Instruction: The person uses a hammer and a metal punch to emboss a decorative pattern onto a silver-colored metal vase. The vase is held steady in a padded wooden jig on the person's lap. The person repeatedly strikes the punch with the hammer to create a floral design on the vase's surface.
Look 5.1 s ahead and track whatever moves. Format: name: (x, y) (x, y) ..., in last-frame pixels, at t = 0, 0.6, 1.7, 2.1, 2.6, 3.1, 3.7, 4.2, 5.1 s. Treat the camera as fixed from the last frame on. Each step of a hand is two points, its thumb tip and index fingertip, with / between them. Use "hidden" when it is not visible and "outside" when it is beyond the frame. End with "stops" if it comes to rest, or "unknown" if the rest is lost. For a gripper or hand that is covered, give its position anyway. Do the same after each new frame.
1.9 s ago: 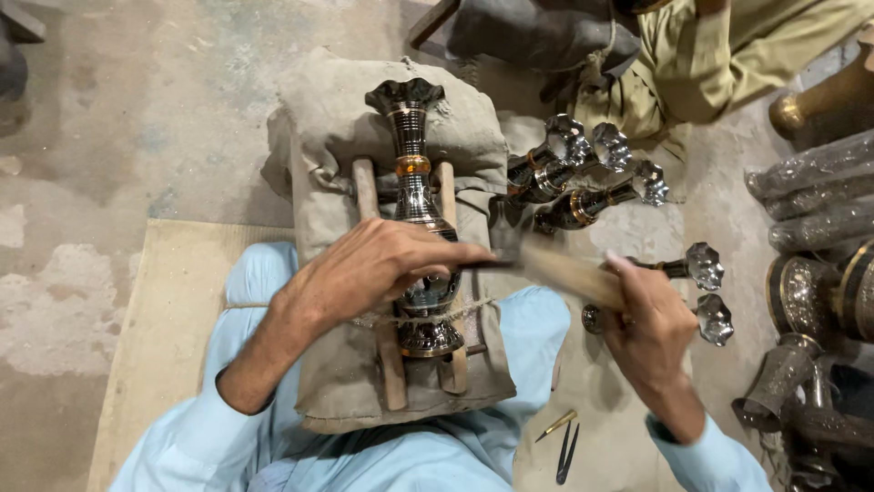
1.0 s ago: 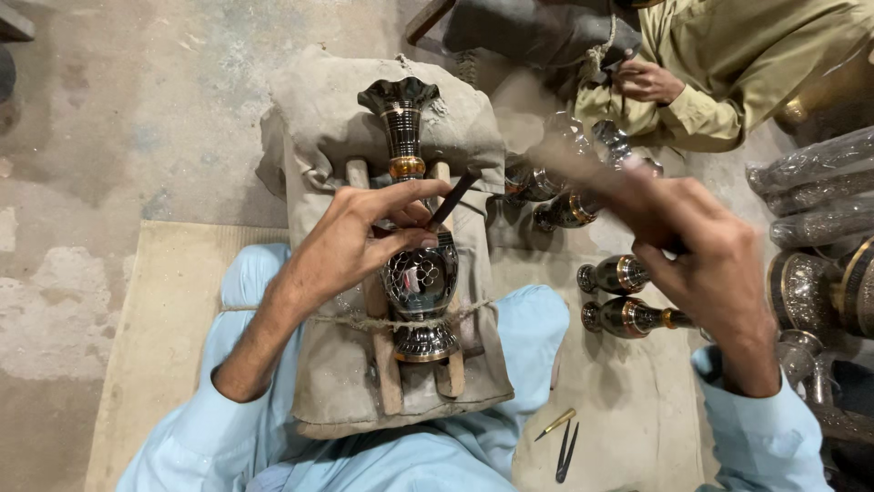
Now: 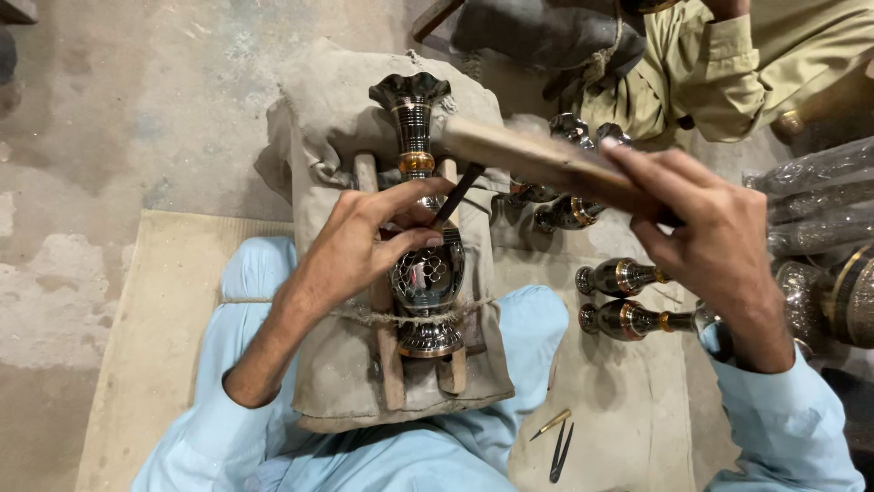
dark metal punch: (457, 195) (440, 183) (395, 189) (384, 199) (381, 198) (421, 195) (483, 225) (497, 256) (447, 187)
flat wooden mallet stick: (574, 174) (602, 79) (473, 80) (474, 102) (474, 106) (534, 132) (606, 198) (678, 305) (591, 200)
left hand: (439, 236)/(451, 180) (437, 230)/(429, 170) (426, 220)/(394, 180) (421, 221)/(383, 188) (420, 221)/(381, 189) (435, 229)/(413, 178) (456, 251)/(484, 209) (450, 260)/(498, 242) (440, 231)/(446, 165)
right hand: (630, 209)/(619, 143) (647, 161)/(618, 82) (544, 83)/(470, 23) (484, 83)/(405, 25) (500, 93)/(439, 38) (604, 143)/(567, 72) (637, 235)/(647, 192) (622, 281)/(637, 258) (635, 253)/(624, 189)

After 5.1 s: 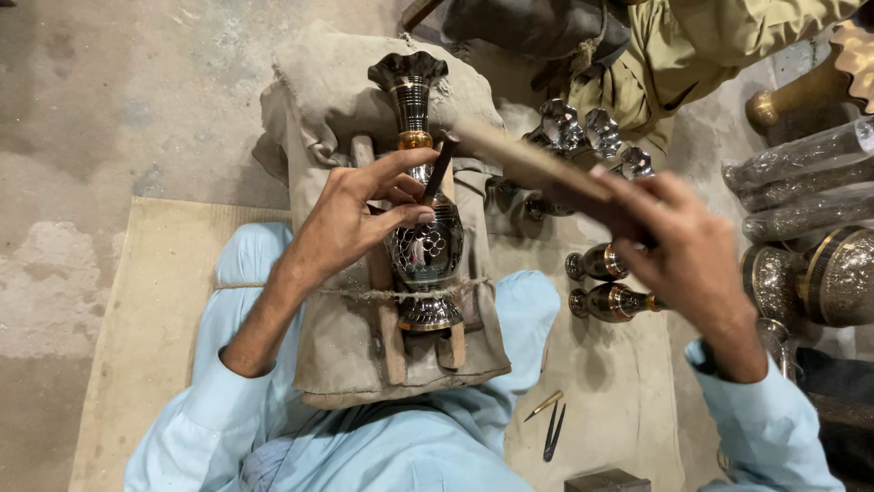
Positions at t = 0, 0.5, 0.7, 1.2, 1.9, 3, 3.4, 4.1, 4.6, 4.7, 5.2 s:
dark metal punch: (437, 172) (437, 170) (438, 170) (418, 173) (378, 182) (342, 223) (352, 213) (367, 196) (401, 195) (413, 191) (452, 217)
flat wooden mallet stick: (574, 184) (575, 152) (580, 150) (553, 134) (449, 51) (454, 76) (505, 72) (388, 98) (496, 128) (553, 142) (554, 199)
left hand: (431, 215)/(436, 151) (429, 214)/(431, 151) (431, 214)/(432, 152) (422, 211)/(410, 153) (406, 213)/(371, 168) (389, 230)/(337, 204) (384, 231)/(335, 204) (398, 218)/(370, 182) (418, 232)/(397, 183) (423, 233)/(406, 181) (431, 245)/(452, 196)
right hand: (616, 235)/(605, 172) (628, 184)/(611, 108) (626, 176)/(606, 100) (617, 146)/(587, 79) (544, 97)/(471, 31) (327, 152)/(324, 104) (361, 155)/(367, 117) (502, 99)/(426, 40) (577, 160)/(540, 91) (589, 163)/(555, 101) (608, 231)/(600, 166)

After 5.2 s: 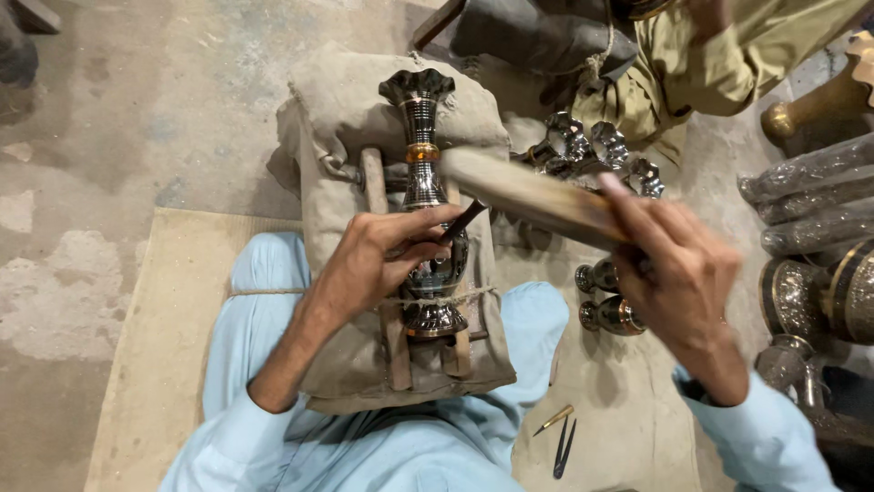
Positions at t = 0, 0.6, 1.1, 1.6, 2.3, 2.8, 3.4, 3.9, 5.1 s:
dark metal punch: (460, 224) (475, 251) (396, 200) (390, 206) (363, 217) (467, 234) (480, 264) (471, 253) (378, 210)
flat wooden mallet stick: (560, 208) (560, 264) (554, 227) (537, 137) (480, 141) (588, 175) (574, 281) (626, 273) (473, 137)
left hand: (440, 251)/(461, 204) (434, 258)/(479, 244) (413, 235)/(392, 183) (408, 237)/(386, 189) (401, 242)/(363, 207) (441, 257)/(473, 221) (435, 276)/(485, 253) (435, 267)/(470, 239) (406, 241)/(374, 204)
right hand: (613, 239)/(603, 175) (599, 281)/(612, 247) (593, 262)/(563, 201) (582, 138)/(541, 72) (508, 134)/(455, 82) (566, 292)/(590, 238) (578, 318)/(601, 293) (576, 309)/(605, 274) (530, 138)/(479, 97)

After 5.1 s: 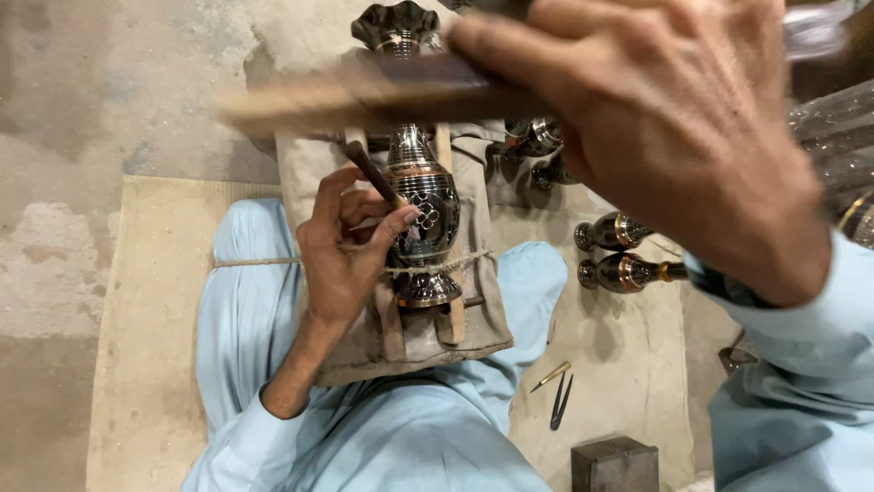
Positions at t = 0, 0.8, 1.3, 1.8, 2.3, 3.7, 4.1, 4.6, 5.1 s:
dark metal punch: (374, 176) (418, 179) (445, 208) (476, 259) (481, 220) (458, 204) (392, 193) (357, 204) (387, 193)
flat wooden mallet stick: (478, 86) (534, 90) (576, 137) (607, 303) (518, 264) (554, 174) (525, 189) (492, 137) (513, 139)
left hand: (406, 209)/(369, 170) (420, 220)/(411, 166) (420, 235)/(442, 189) (416, 250)/(460, 243) (443, 241)/(483, 205) (426, 233)/(451, 191) (408, 223)/(384, 180) (392, 225)/(352, 192) (403, 223)/(374, 182)
right hand: (546, 84)/(483, 35) (606, 156)/(581, 102) (593, 222)/(594, 168) (586, 266)/(608, 254) (545, 307)/(545, 261) (592, 225)/(605, 185) (576, 228)/(560, 169) (554, 134)/(504, 76) (566, 152)/(523, 89)

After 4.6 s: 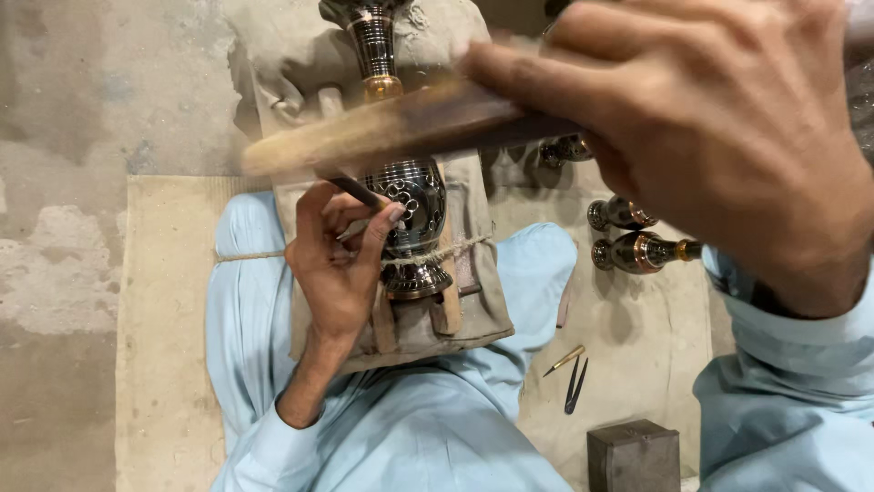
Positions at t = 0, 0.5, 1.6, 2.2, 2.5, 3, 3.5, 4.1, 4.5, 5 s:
dark metal punch: (354, 189) (385, 176) (442, 184) (471, 211) (471, 234) (492, 221) (492, 222) (482, 210) (444, 176) (371, 178)
flat wooden mallet stick: (485, 112) (514, 112) (592, 121) (580, 199) (570, 257) (551, 241) (576, 229) (596, 221) (635, 146) (531, 149)
left hand: (392, 210)/(348, 176) (403, 208)/(370, 165) (420, 215)/(435, 167) (431, 235)/(465, 198) (428, 237)/(479, 217) (448, 233)/(498, 210) (439, 233)/(490, 208) (430, 226)/(467, 196) (419, 211)/(438, 161) (398, 208)/(367, 165)
right hand: (558, 105)/(494, 40) (576, 125)/(523, 53) (614, 200)/(609, 140) (597, 249)/(624, 215) (606, 261)/(616, 247) (562, 293)/(577, 252) (556, 283)/(593, 239) (587, 252)/(623, 220) (620, 201)/(641, 143) (606, 185)/(569, 126)

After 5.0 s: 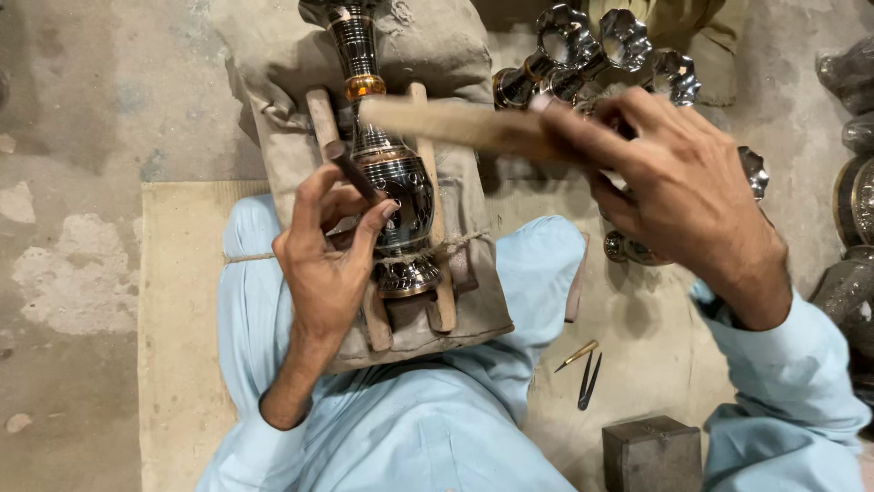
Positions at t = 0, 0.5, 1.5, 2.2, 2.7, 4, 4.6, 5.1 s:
dark metal punch: (355, 175) (356, 204) (433, 183) (455, 230) (469, 239) (444, 169) (461, 206) (438, 172)
flat wooden mallet stick: (519, 134) (474, 132) (523, 155) (541, 232) (558, 251) (496, 226) (536, 219) (530, 147)
left hand: (385, 204)/(348, 163) (384, 213)/(333, 188) (411, 215)/(426, 163) (401, 237)/(461, 209) (395, 239)/(466, 223) (418, 207)/(442, 154) (415, 225)/(465, 189) (410, 212)/(427, 160)
right hand: (603, 166)/(555, 106) (557, 117)/(483, 62) (597, 185)/(596, 128) (574, 242)/(587, 214) (564, 257)/(581, 239) (525, 277)/(523, 214) (563, 256)/(591, 209) (586, 186)/(596, 139)

